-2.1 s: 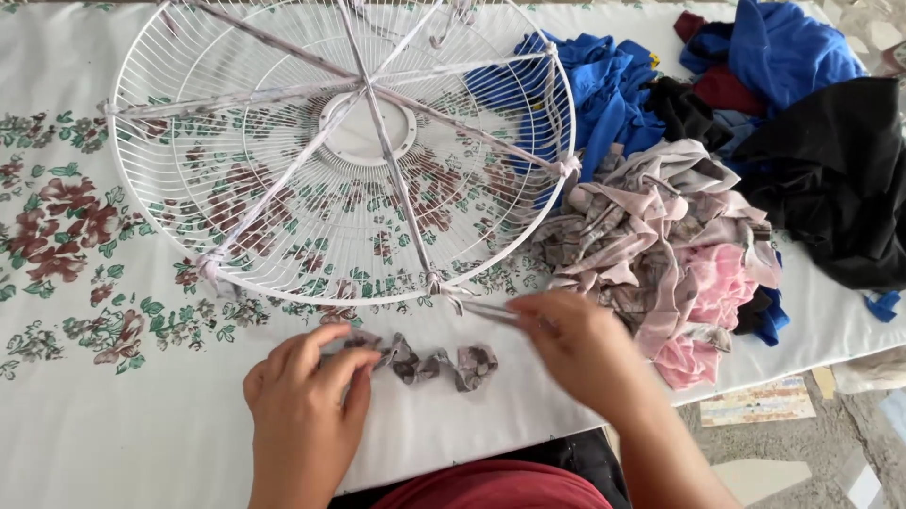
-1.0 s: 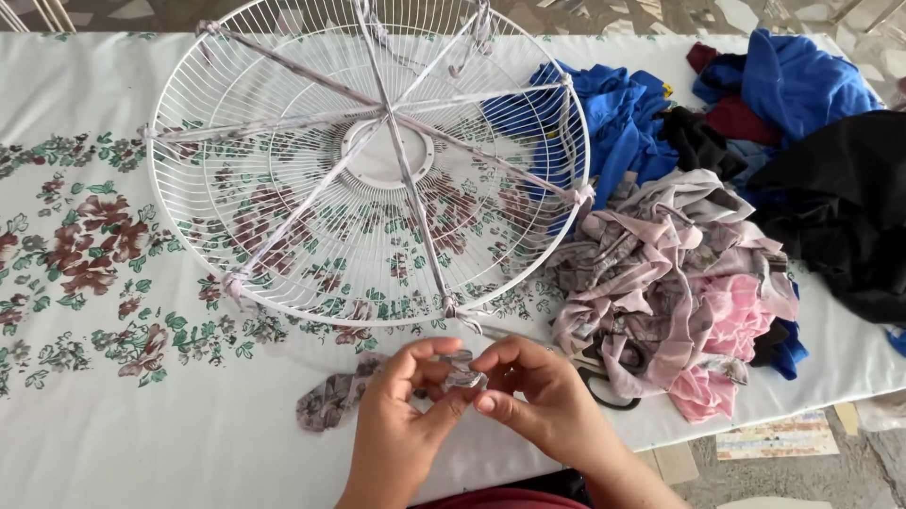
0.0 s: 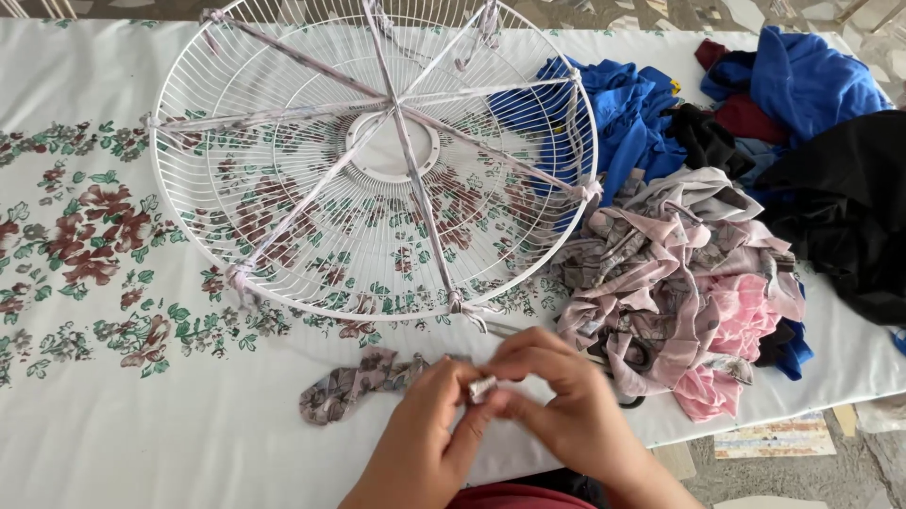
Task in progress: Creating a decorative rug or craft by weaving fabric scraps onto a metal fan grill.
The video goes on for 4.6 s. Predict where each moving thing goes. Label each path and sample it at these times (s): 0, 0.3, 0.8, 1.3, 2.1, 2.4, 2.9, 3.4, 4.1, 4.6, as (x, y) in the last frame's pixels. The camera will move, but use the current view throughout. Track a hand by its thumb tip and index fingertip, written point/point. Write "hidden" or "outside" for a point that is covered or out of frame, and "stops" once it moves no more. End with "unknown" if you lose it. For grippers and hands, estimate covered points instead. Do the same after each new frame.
gray-pink patterned fabric strip: (385, 373) (412, 413) (390, 388) (461, 358) (426, 370) (438, 416) (495, 368) (427, 301) (489, 321) (414, 305)
left hand: (500, 405)/(489, 392) (357, 399)/(367, 421) (288, 400)/(303, 399) (473, 377)/(486, 413) (430, 414)/(449, 432) (439, 434)/(437, 438) (503, 501)/(489, 499) (449, 385)/(457, 381) (504, 461)/(480, 474) (422, 369)/(444, 372)
right hand: (486, 404)/(484, 384) (581, 331)/(567, 347) (660, 265)/(649, 262) (519, 358)/(478, 344) (506, 303)/(504, 255) (483, 410)/(514, 434) (514, 126)/(503, 166) (418, 336)/(402, 352) (499, 74)/(483, 114) (437, 310)/(438, 357)

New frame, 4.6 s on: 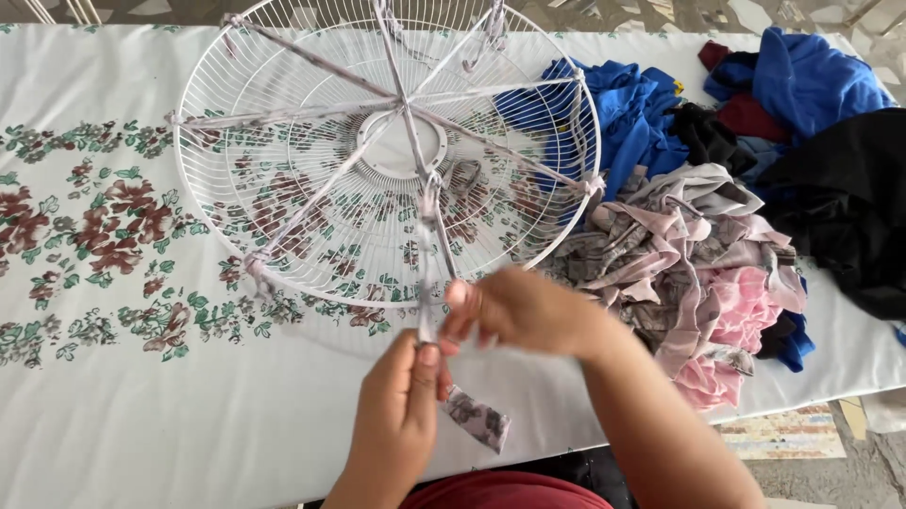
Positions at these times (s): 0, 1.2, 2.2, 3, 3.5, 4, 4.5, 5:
gray-pink patterned fabric strip: (428, 290) (480, 281) (502, 306) (471, 365) (530, 351) (450, 331) (474, 368) (473, 371)
left hand: (435, 352)/(456, 356) (445, 368)/(455, 381) (484, 443)/(489, 457) (442, 389)/(445, 352) (543, 484)/(502, 488) (345, 375)/(346, 336) (409, 382)/(406, 334) (459, 390)/(443, 356)
right hand: (451, 293)/(449, 342) (488, 164)/(474, 192) (548, 133)/(560, 188) (530, 276)/(508, 288) (589, 114)/(565, 179) (553, 276)/(508, 299) (510, 388)/(506, 371) (473, 411)/(486, 402)

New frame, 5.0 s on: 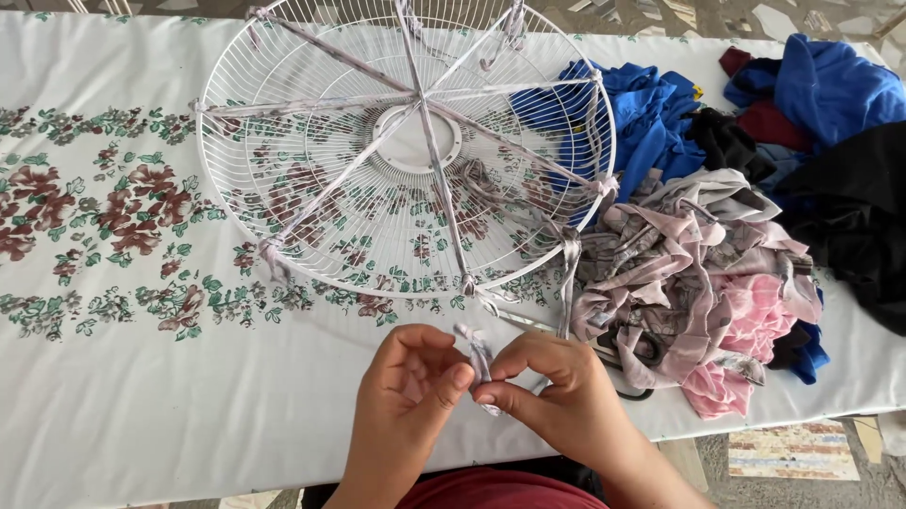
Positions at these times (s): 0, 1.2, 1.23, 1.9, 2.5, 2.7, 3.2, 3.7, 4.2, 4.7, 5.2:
gray-pink patterned fabric strip: (481, 361) (493, 368) (494, 369) (380, 347) (469, 322) (470, 323) (441, 344) (464, 327) (459, 339) (432, 356) (457, 363)
black-handled scissors: (595, 346) (595, 346) (595, 346) (572, 334) (544, 380) (544, 380) (544, 400) (537, 346) (526, 325) (510, 382) (504, 390)
left hand: (466, 377)/(452, 345) (493, 394)/(477, 374) (495, 397)/(473, 370) (97, 381)/(61, 352) (457, 374)/(466, 363) (467, 378)/(468, 362) (388, 357)/(383, 333) (489, 402)/(486, 366) (495, 412)/(498, 386) (414, 341)/(420, 332) (447, 351)/(452, 342)
right hand: (480, 400)/(494, 391) (502, 382)/(504, 372) (500, 387)/(502, 379) (587, 350)/(588, 320) (588, 346)/(591, 313) (565, 404)/(566, 381) (591, 429)/(582, 393) (526, 418)/(536, 354) (515, 387)/(521, 345) (517, 472)/(527, 400) (499, 465)/(508, 409)

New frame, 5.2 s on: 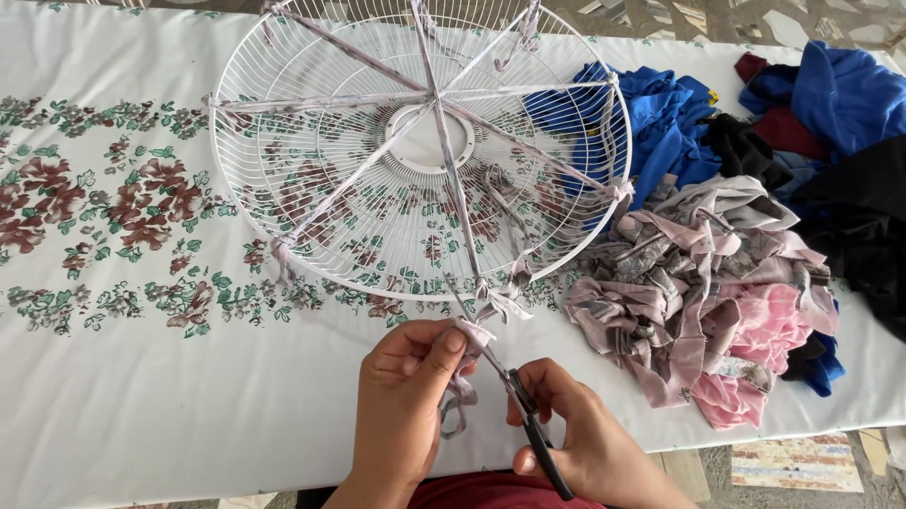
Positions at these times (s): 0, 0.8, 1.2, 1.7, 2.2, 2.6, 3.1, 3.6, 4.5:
gray-pink patterned fabric strip: (464, 361) (462, 353) (480, 355) (481, 353) (461, 340) (458, 343) (475, 332) (532, 341) (488, 347)
black-handled scissors: (512, 389) (510, 393) (519, 391) (543, 391) (616, 351) (629, 353) stops
left hand: (455, 348)/(459, 339) (452, 337)/(457, 340) (470, 350)/(477, 350) (482, 353)/(489, 352) (432, 337)/(443, 336) (421, 346)/(431, 341) (443, 346)/(450, 340) (497, 398)/(513, 414) (396, 375)/(394, 365)
right hand: (507, 465)/(514, 408) (511, 468)/(529, 429) (528, 465)/(533, 426) (533, 442)/(565, 417) (654, 336)/(684, 357) (516, 293)/(505, 267) (546, 383)/(485, 312) (578, 286)/(579, 307) (566, 272)/(574, 273)

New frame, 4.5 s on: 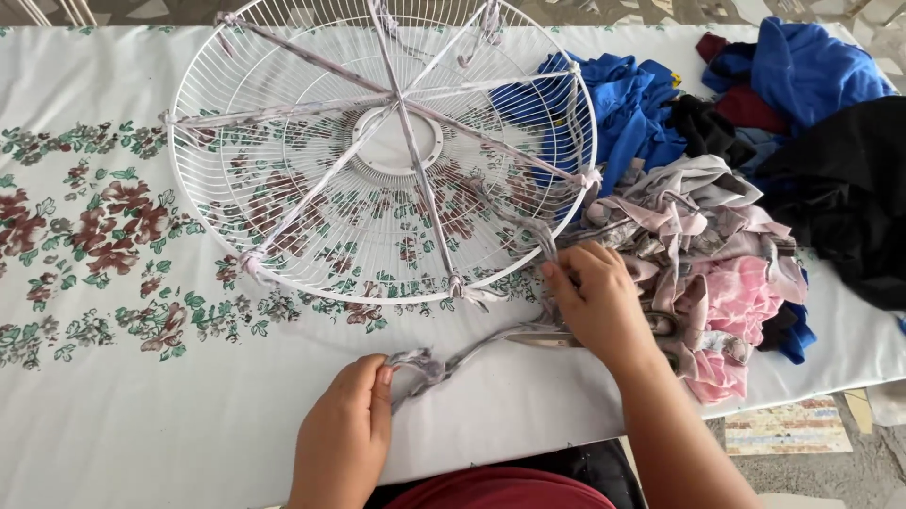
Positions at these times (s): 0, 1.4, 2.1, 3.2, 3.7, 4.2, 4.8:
white metal fan grill: (386, 140) (386, 140) (386, 140) (389, 211) (387, 297) (327, 284) (306, 268)
gray-pink patterned fabric strip: (474, 346) (453, 387) (439, 370) (306, 225) (432, 271) (498, 158) (473, 164)
left hand: (384, 380)/(383, 371) (462, 433)/(465, 440) (396, 412)/(405, 425) (267, 236)/(301, 223) outside/(537, 15) (501, 158)/(506, 165) (474, 155)/(481, 168)
right hand: (546, 269)/(555, 269) (592, 251)/(583, 291) (559, 281)/(559, 281) (473, 395)/(437, 380) (467, 455)/(434, 426) (567, 239)/(567, 213) (565, 180)/(575, 161)

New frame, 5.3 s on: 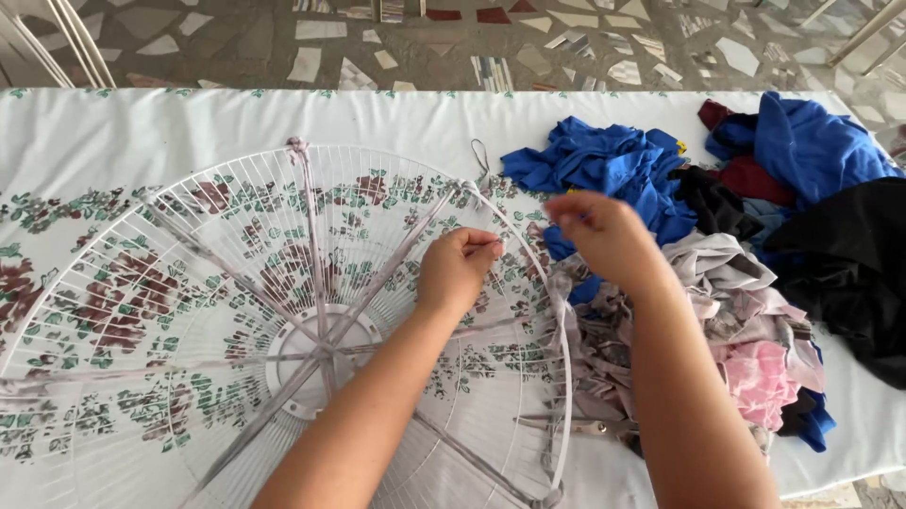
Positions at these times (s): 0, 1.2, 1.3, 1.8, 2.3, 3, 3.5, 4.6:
gray-pink patterned fabric strip: (495, 249) (432, 323) (438, 329) (454, 321) (446, 318) (501, 246) (437, 323) (407, 298)
left hand: (498, 252)/(497, 245) (486, 212)/(494, 225) (503, 217)/(514, 218) (501, 219)/(507, 230) (497, 216)/(505, 247) (511, 253)/(513, 254) (506, 224)/(504, 230) (396, 303)/(399, 316)
right hand: (566, 227)/(551, 213) (579, 189)/(573, 187) (556, 193)/(551, 190) (590, 175)/(584, 173) (525, 232)/(516, 207) (531, 246)/(523, 236) (530, 230)/(525, 227) outside

